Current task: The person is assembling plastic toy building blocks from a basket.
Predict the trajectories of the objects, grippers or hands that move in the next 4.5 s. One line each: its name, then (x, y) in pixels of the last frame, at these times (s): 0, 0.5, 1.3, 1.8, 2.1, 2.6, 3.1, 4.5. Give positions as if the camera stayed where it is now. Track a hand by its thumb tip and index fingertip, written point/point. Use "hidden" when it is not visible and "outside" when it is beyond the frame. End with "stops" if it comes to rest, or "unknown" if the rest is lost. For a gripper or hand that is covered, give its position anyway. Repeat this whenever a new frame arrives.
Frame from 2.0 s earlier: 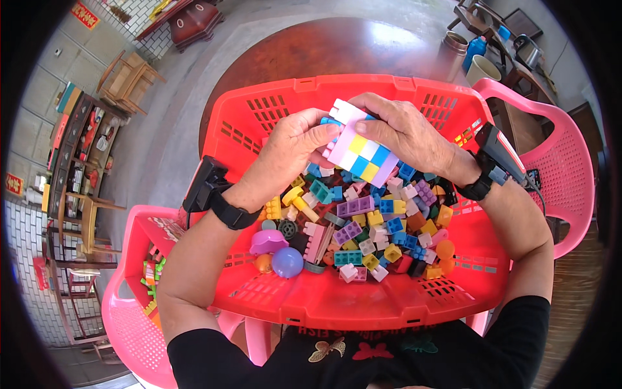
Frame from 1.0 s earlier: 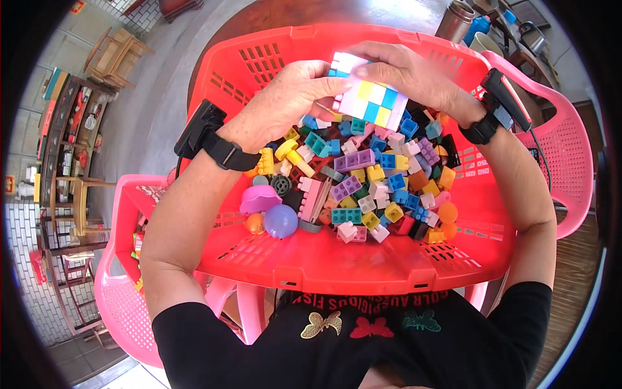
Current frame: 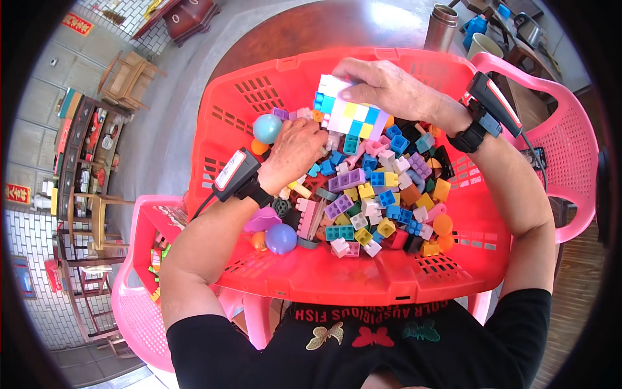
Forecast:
multicolored block assembly: (350, 110) (357, 106) (357, 99) (352, 101) (357, 101) (357, 139) (344, 136) (320, 98)
small yellow block: hidden (315, 112) (320, 103) (317, 101) (322, 102) (337, 152) (315, 151) (291, 68)
left hand: (316, 151)/(321, 139) (313, 98)/(310, 93) (322, 105)/(321, 92) (313, 102)/(316, 88) (320, 105)/(321, 92) (344, 150)/(344, 107) (298, 77)/(359, 100) (331, 95)/(313, 73)
right hand: (344, 93)/(342, 79) (350, 88)/(347, 76) (348, 79)/(346, 70) (344, 81)/(343, 72) (346, 79)/(344, 72) (346, 121)/(339, 106) (335, 119)/(330, 97) (333, 92)/(323, 50)

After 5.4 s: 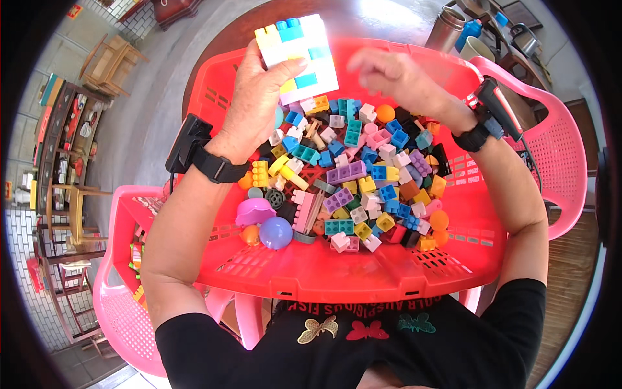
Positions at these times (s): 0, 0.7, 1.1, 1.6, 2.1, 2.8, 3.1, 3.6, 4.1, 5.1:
multicolored block assembly: (298, 60) (306, 78) (309, 84) (309, 84) (308, 84) (310, 82) (316, 95) (322, 96) (317, 97) (308, 86)
small yellow block: (267, 37) (276, 58) (279, 60) (286, 62) (285, 60) (288, 57) hidden hidden hidden (284, 64)
long purple brick: (346, 172) (346, 172) (346, 172) (346, 172) (346, 172) (346, 172) (333, 179) (334, 176) (346, 168) (376, 146)
left hand: (304, 60)/(294, 40) (302, 64)/(307, 55) (282, 54)/(308, 58) (275, 48)/(308, 55) (274, 49)/(306, 56) (278, 45)/(308, 53) (289, 57)/(317, 65) (295, 58)/(325, 68) (284, 63)/(317, 70) (274, 51)/(307, 58)
right hand: (363, 72)/(351, 61) (359, 136)/(341, 117) (385, 128)/(380, 118) (372, 113)/(364, 97) (375, 115)/(363, 103) (349, 163)/(329, 153) (344, 183)/(324, 163) (341, 177)/(333, 157) (353, 180)/(332, 168) (375, 138)/(362, 121)

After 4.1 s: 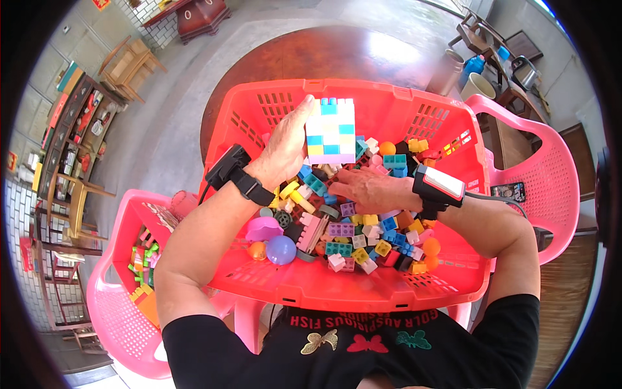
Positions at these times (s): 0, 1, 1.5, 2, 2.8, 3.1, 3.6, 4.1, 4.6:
multicolored block assembly: (330, 130) (324, 120) (324, 125) (327, 129) (336, 133) (336, 134) (334, 132) (340, 139) (338, 136)
small yellow block: hidden (305, 98) (305, 104) (309, 107) hidden hidden hidden (325, 111) (325, 106)
small blue block: hidden (372, 154) (383, 133) (373, 108) (381, 92) (378, 88) (375, 90) (364, 103) (364, 106)
small white block: hidden hidden hidden (379, 128) (378, 108) (382, 112) (388, 119) (391, 128) (390, 133)
long purple brick: (351, 196) (379, 177) (385, 154) (376, 160) stops
left hand: (306, 97)/(332, 106) (299, 86)/(325, 94) (299, 91)/(323, 99) (304, 95)/(326, 103) (318, 95)/(339, 107) (318, 96)/(338, 108) (316, 96)/(335, 106) (346, 123)/(342, 114) (350, 125)/(338, 115)
right hand: (356, 208)/(338, 195) (378, 170)/(368, 155) (385, 147)/(384, 133) (372, 130)/(374, 116) (379, 101)/(376, 92) (375, 93)/(375, 93) (381, 84)/(371, 93) (368, 109)/(363, 111) (363, 118)/(364, 120)

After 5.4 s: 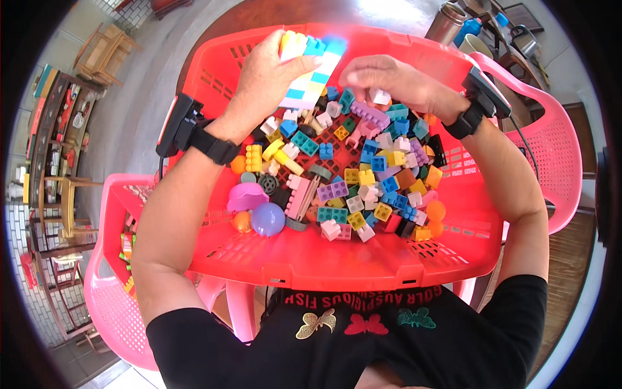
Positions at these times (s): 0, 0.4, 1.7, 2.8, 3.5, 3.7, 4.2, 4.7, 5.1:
multicolored block assembly: (311, 72) (317, 73) (322, 75) (331, 115) (329, 112) (332, 113) (337, 124) (327, 100) (317, 86)
small white block: (380, 96) hidden hidden hidden hidden hidden hidden (381, 88) (375, 78)
small yellow block: (366, 177) (366, 177) (352, 143) (357, 89) (357, 89) (356, 92) (358, 100) (347, 82) (329, 76)
left hand: (319, 58)/(301, 55) (328, 61)/(314, 52) (325, 67)/(322, 54) (341, 116)/(323, 99) (339, 114)/(319, 94) (339, 116)/(320, 97) (343, 125)/(326, 103) (334, 105)/(316, 84) (315, 95)/(299, 79)
right hand: (350, 79)/(345, 87) (342, 158)/(324, 153) (369, 154)/(348, 140) (361, 101)/(354, 88) (360, 100)/(353, 85) (361, 105)/(354, 88) (364, 114)/(328, 57) (356, 70)/(338, 51) (368, 43)/(346, 64)

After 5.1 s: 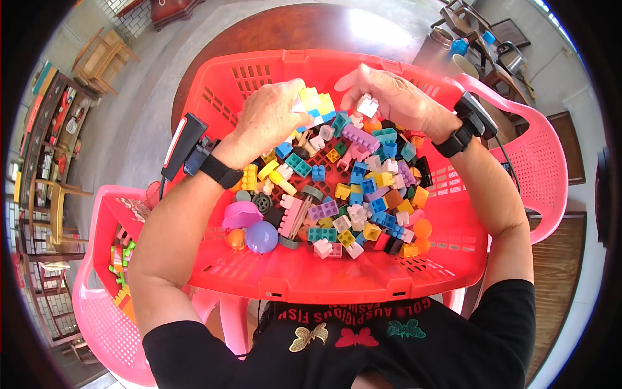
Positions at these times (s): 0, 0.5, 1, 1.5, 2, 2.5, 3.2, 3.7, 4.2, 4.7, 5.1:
multicolored block assembly: (313, 111) (319, 119) (333, 136) (329, 146) (328, 141) (320, 121) (309, 105) (313, 115) (307, 103) (313, 99) (317, 103)
small blue block: hidden (351, 102) (361, 132) (357, 145) (356, 138) (349, 105) (332, 79) (339, 91) (332, 76) (335, 71) (338, 73)
small white block: (367, 105) (362, 80) (346, 97) (340, 114) (335, 109) (318, 86) hidden hidden hidden hidden hidden
small yellow block: (325, 102) (337, 91) (353, 122) (350, 135) (347, 129) (336, 97) (315, 75) (323, 86) (316, 72) hidden hidden
left hand: (310, 119)/(296, 103) (326, 116)/(326, 98) (335, 134)/(320, 120) (339, 143)/(319, 129) (336, 134)/(318, 124) (324, 113)/(326, 103) (311, 93)/(313, 79) (316, 102)/(316, 88) (309, 88)/(310, 76) (313, 87)/(317, 77) (313, 94)/(321, 80)
right hand: (362, 72)/(340, 91) (363, 87)/(354, 73) (351, 100)/(343, 90) (346, 123)/(343, 112) (339, 113)/(334, 102) (370, 138)/(362, 126) (372, 141)/(363, 131) (370, 143)/(362, 131) (390, 185)/(370, 166) (374, 177)/(368, 175) (372, 179)/(366, 174)

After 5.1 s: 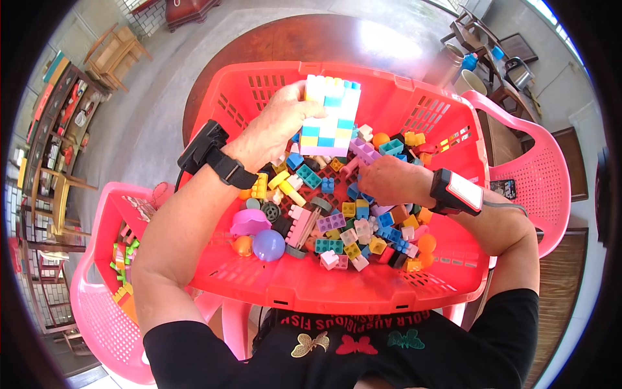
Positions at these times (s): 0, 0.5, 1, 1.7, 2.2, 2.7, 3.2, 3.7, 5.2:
multicolored block assembly: (329, 116) (328, 117) (316, 108) (320, 108) (323, 121) (331, 164) (328, 172) (324, 179) (344, 158)
yellow, white and blue block stack: hidden (356, 180) (359, 176) (352, 113) (355, 118) (352, 127) (352, 129) (352, 130) (359, 115)
small yellow studded block: hidden hidden hidden (379, 110) (384, 118) (380, 126) (378, 140) hidden hidden
left hand: (327, 106)/(335, 93) (309, 76)/(331, 90) (321, 98)/(320, 83) (317, 84)/(326, 81) (326, 106)/(315, 81) (340, 111)/(351, 113) (355, 147)/(346, 134) (359, 152)/(352, 143) (356, 151)/(344, 129)
right hand: (379, 192)/(373, 187) (368, 190)/(353, 171) (360, 170)/(338, 157) (376, 96)/(356, 91) (370, 93)/(363, 104) (363, 102)/(357, 110) (353, 127)/(355, 120) (351, 138)/(357, 126) (361, 122)/(356, 113)

